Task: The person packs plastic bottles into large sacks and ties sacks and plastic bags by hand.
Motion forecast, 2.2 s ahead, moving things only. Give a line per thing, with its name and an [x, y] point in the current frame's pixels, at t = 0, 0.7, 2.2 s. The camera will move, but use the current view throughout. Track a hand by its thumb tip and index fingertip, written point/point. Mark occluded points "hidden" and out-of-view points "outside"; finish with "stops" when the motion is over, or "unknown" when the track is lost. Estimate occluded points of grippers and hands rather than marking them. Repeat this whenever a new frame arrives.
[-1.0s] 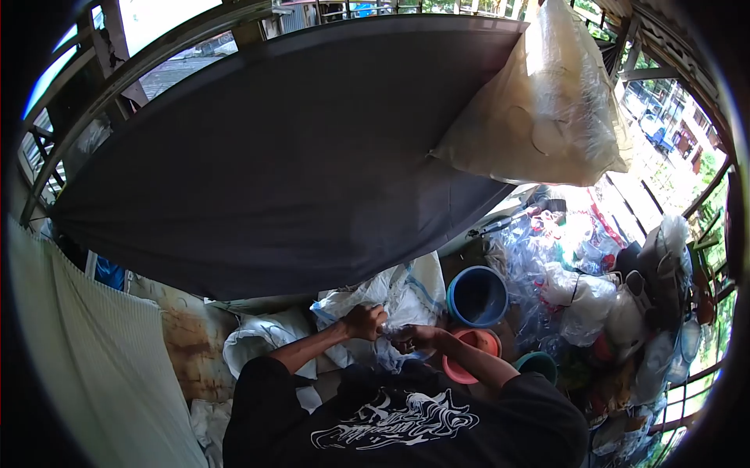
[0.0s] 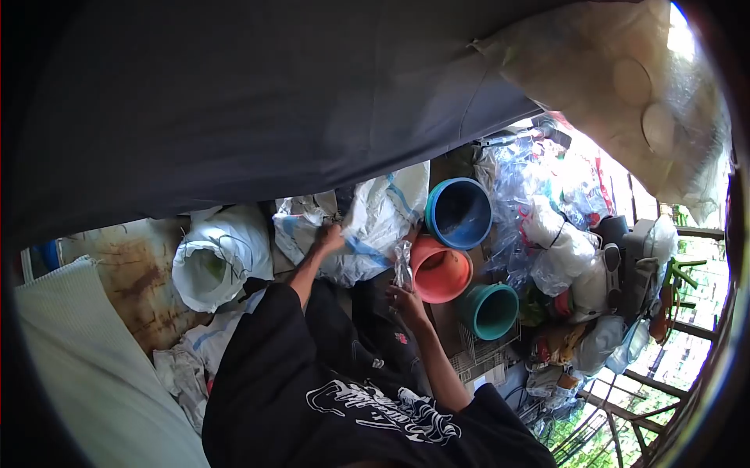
white woven sack with blue stripes: [363, 228] [380, 268] [259, 330]
left hand: [346, 240]/[339, 234] [353, 316]/[355, 304] [200, 357]/[210, 346]
right hand: [393, 289]/[391, 284] [431, 293]/[440, 282] [218, 341]/[211, 342]

